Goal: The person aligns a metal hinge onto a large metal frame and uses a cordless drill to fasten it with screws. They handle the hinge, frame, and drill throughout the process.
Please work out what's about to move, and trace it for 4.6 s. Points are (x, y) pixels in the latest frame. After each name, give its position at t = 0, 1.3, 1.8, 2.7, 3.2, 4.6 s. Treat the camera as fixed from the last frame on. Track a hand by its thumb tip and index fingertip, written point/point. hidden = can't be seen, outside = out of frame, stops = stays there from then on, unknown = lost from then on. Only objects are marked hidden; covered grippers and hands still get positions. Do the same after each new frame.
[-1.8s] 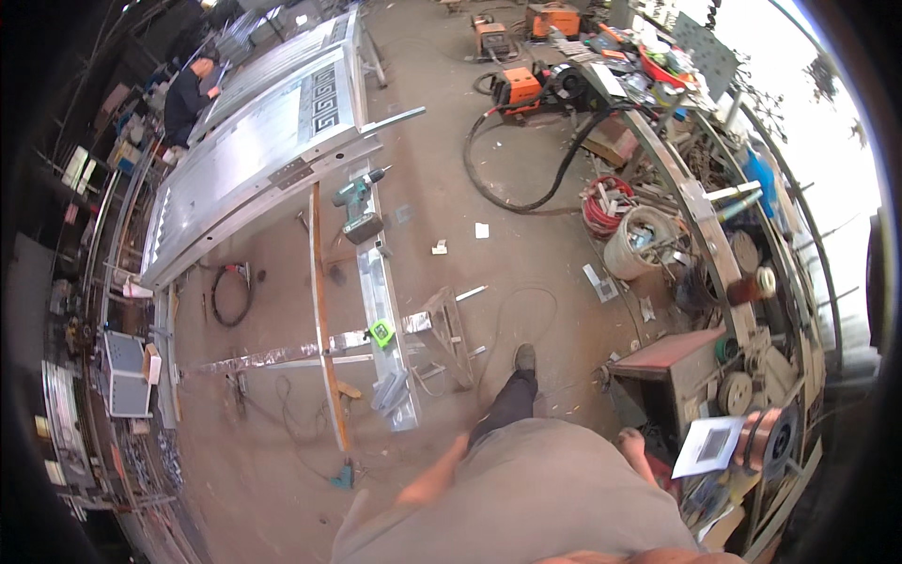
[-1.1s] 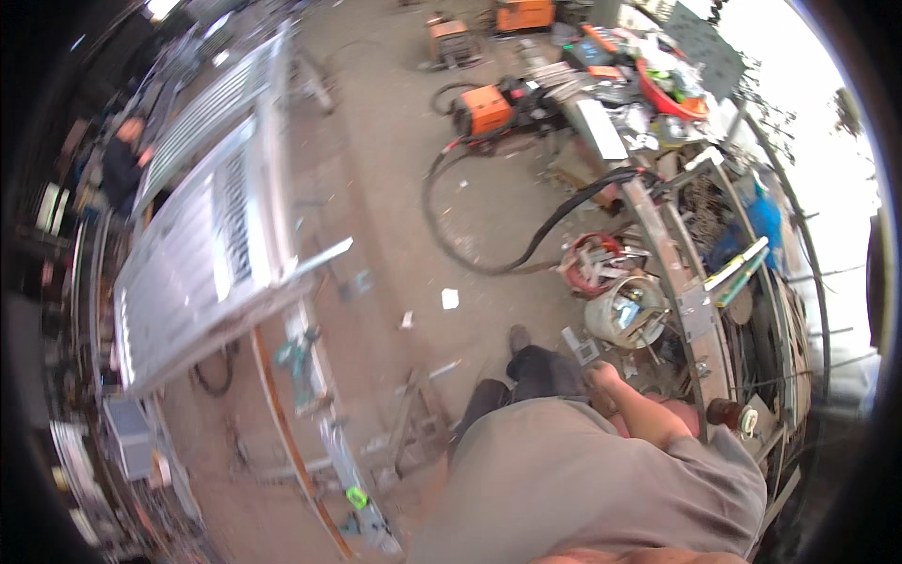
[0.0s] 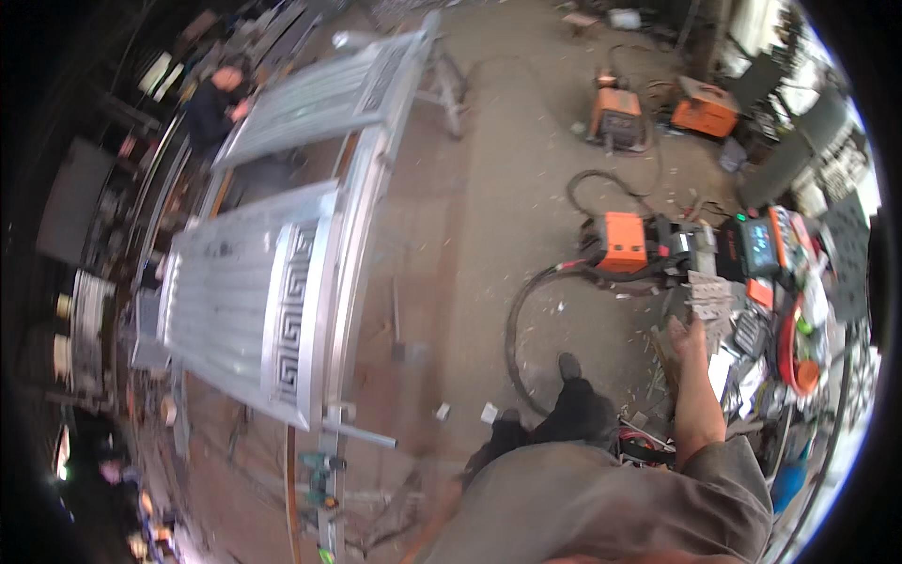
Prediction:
large steel butt hinge: (709, 299) (355, 515) (304, 554) outside outside (304, 557)
left hand: (470, 476)/(471, 474) (389, 512)/(396, 495) (342, 547)/(339, 538) outside outside outside/(329, 562)
right hand: (696, 309)/(687, 307) (418, 487)/(428, 487) (355, 527)/(360, 524) outside outside (341, 550)/(345, 547)

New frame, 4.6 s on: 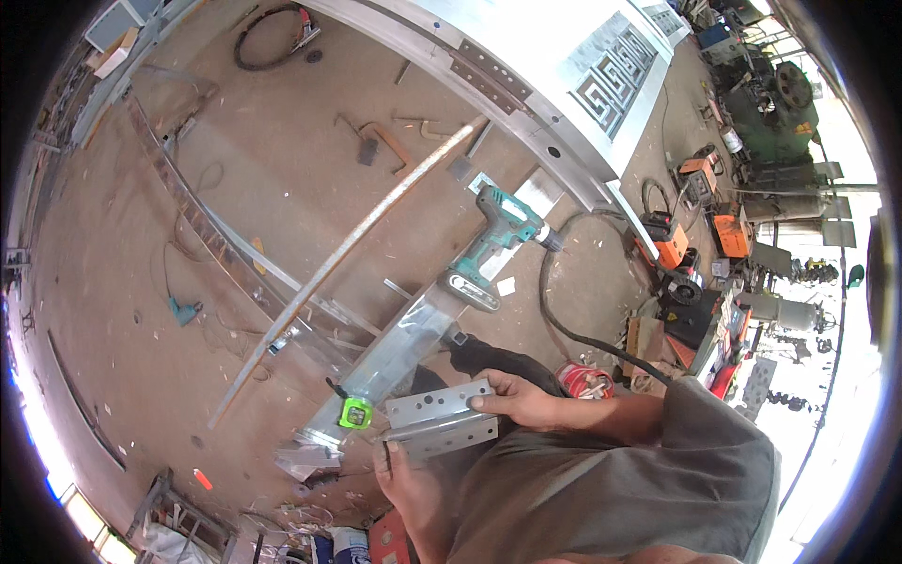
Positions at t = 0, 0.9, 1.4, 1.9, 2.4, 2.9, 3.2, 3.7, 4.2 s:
large steel butt hinge: (441, 420) (390, 459) (398, 487) (452, 545) outside outside outside (169, 534) (108, 472)
left hand: (399, 449)/(391, 429) (349, 474)/(340, 452) (339, 506)/(339, 481) outside/(398, 557) outside outside outside (167, 550)/(159, 539) (102, 482)/(97, 470)
right hand: (471, 400)/(465, 396) (426, 449)/(421, 434) (437, 476)/(431, 453) (484, 522)/(472, 497) outside/(418, 547) outside outside (181, 527)/(178, 518) (109, 460)/(113, 455)

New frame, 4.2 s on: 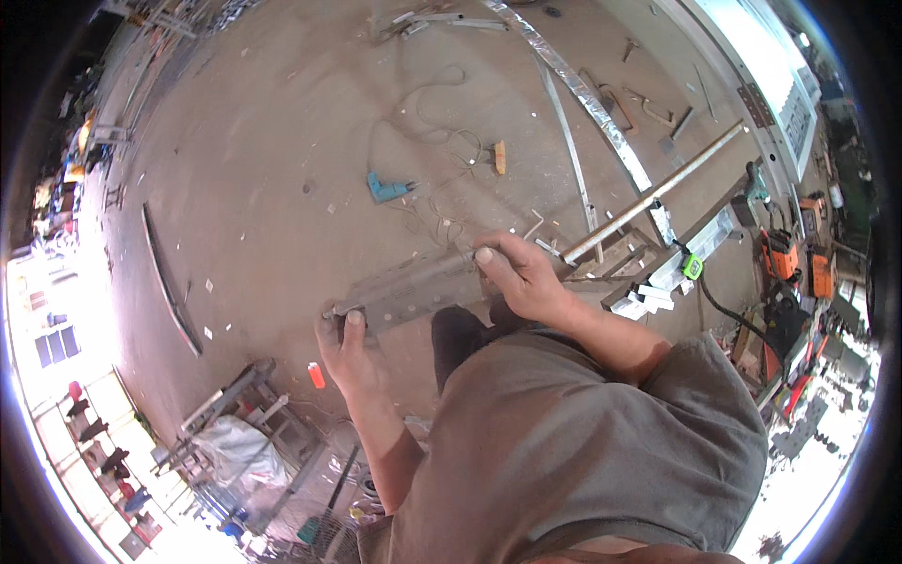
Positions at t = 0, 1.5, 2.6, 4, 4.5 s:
large steel butt hinge: (413, 289) (393, 53) outside outside outside
left hand: (352, 314)/(334, 297) (353, 77)/(360, 84) outside outside outside
right hand: (479, 255)/(474, 253) (406, 44)/(401, 48) outside outside outside

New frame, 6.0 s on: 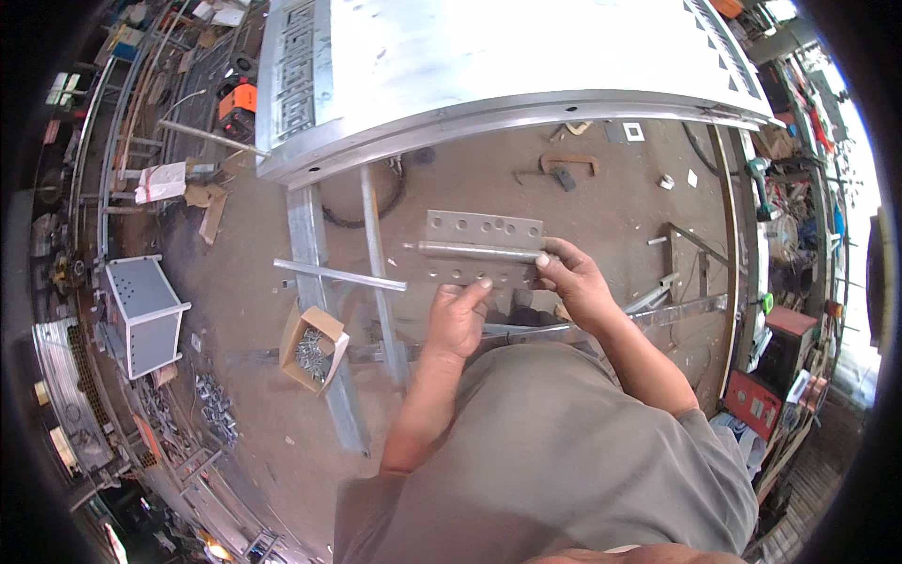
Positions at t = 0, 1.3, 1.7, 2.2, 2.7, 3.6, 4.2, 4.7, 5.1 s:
large steel butt hinge: (482, 252) (479, 258) (476, 262) (475, 264) (473, 263) stops
left hand: (485, 283)/(487, 263) (479, 288)/(483, 268) (473, 286)/(475, 262) stops
right hand: (539, 257)/(529, 246) (534, 268)/(525, 251) (532, 271)/(523, 254) stops

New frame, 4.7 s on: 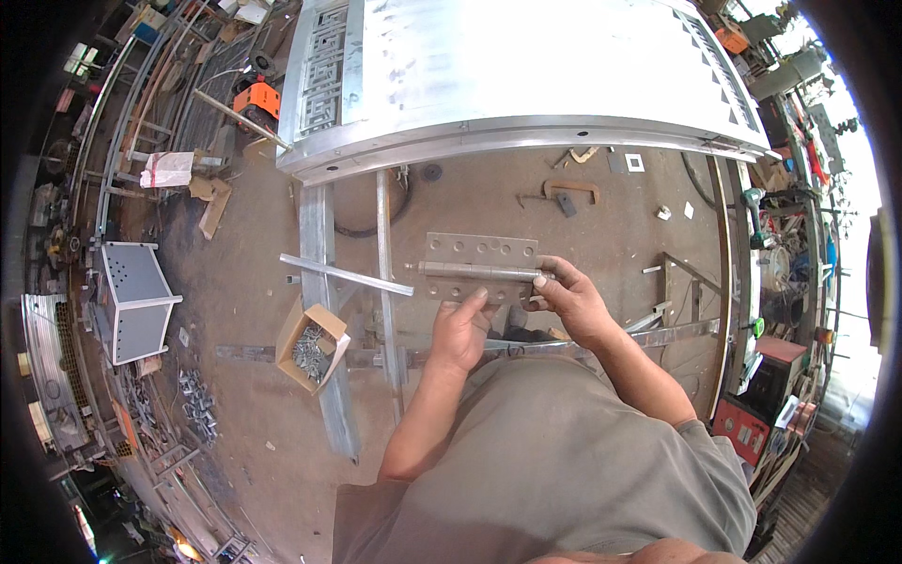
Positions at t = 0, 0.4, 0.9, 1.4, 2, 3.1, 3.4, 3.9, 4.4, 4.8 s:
left hand: (481, 292)/(479, 267) (481, 292)/(481, 269) (483, 294)/(482, 271) (484, 292)/(479, 265) (482, 290)/(477, 264) (483, 291)/(479, 267) (485, 293)/(483, 270) (489, 295)/(494, 278) (446, 304)/(442, 295) (414, 316)/(391, 312)
right hand: (538, 278)/(528, 266) (538, 280)/(528, 267) (539, 281)/(531, 268) (539, 280)/(530, 265) (538, 276)/(528, 260) (540, 276)/(532, 261) (540, 278)/(531, 264) (540, 280)/(533, 265) (516, 277)/(511, 269) (505, 260)/(500, 252)

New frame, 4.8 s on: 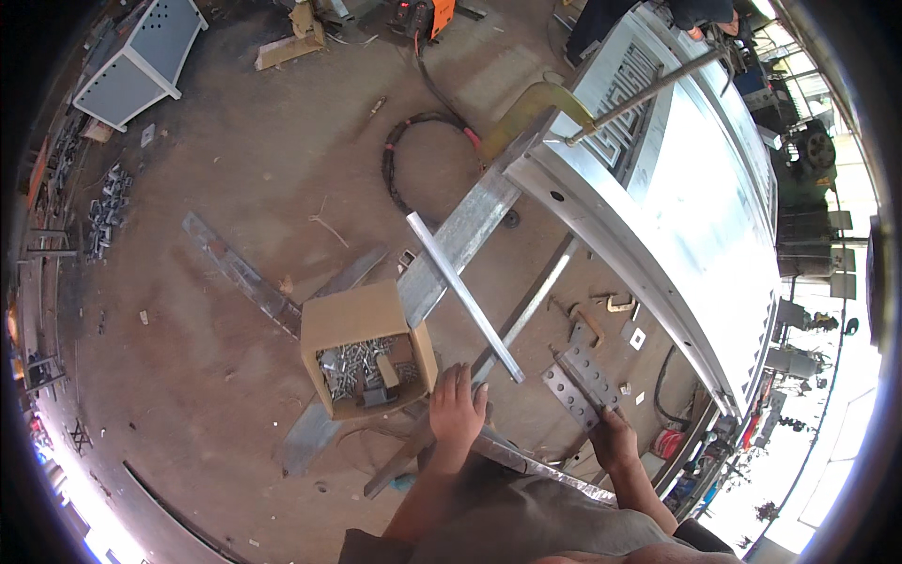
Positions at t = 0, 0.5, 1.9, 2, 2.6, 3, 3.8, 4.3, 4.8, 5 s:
large steel butt hinge: (581, 385) (576, 376) (570, 361) (571, 358) (571, 356) (571, 382) (593, 494) (573, 523) (595, 534) (602, 529)
left hand: (482, 387)/(462, 366) (487, 387)/(470, 368) (480, 391)/(463, 371) (480, 391)/(463, 372) (479, 389)/(464, 370) (477, 384)/(460, 365) (574, 483)/(576, 472) (579, 498)/(573, 495) (606, 509)/(598, 513) (613, 506)/(605, 506)
right hand: (608, 408)/(598, 393) (604, 395)/(592, 380) (597, 380)/(588, 366) (598, 378)/(589, 364) (602, 377)/(592, 367) (599, 403)/(591, 390) (616, 502)/(612, 489) (589, 535)/(590, 522) (596, 556)/(602, 536) (602, 549)/(607, 532)

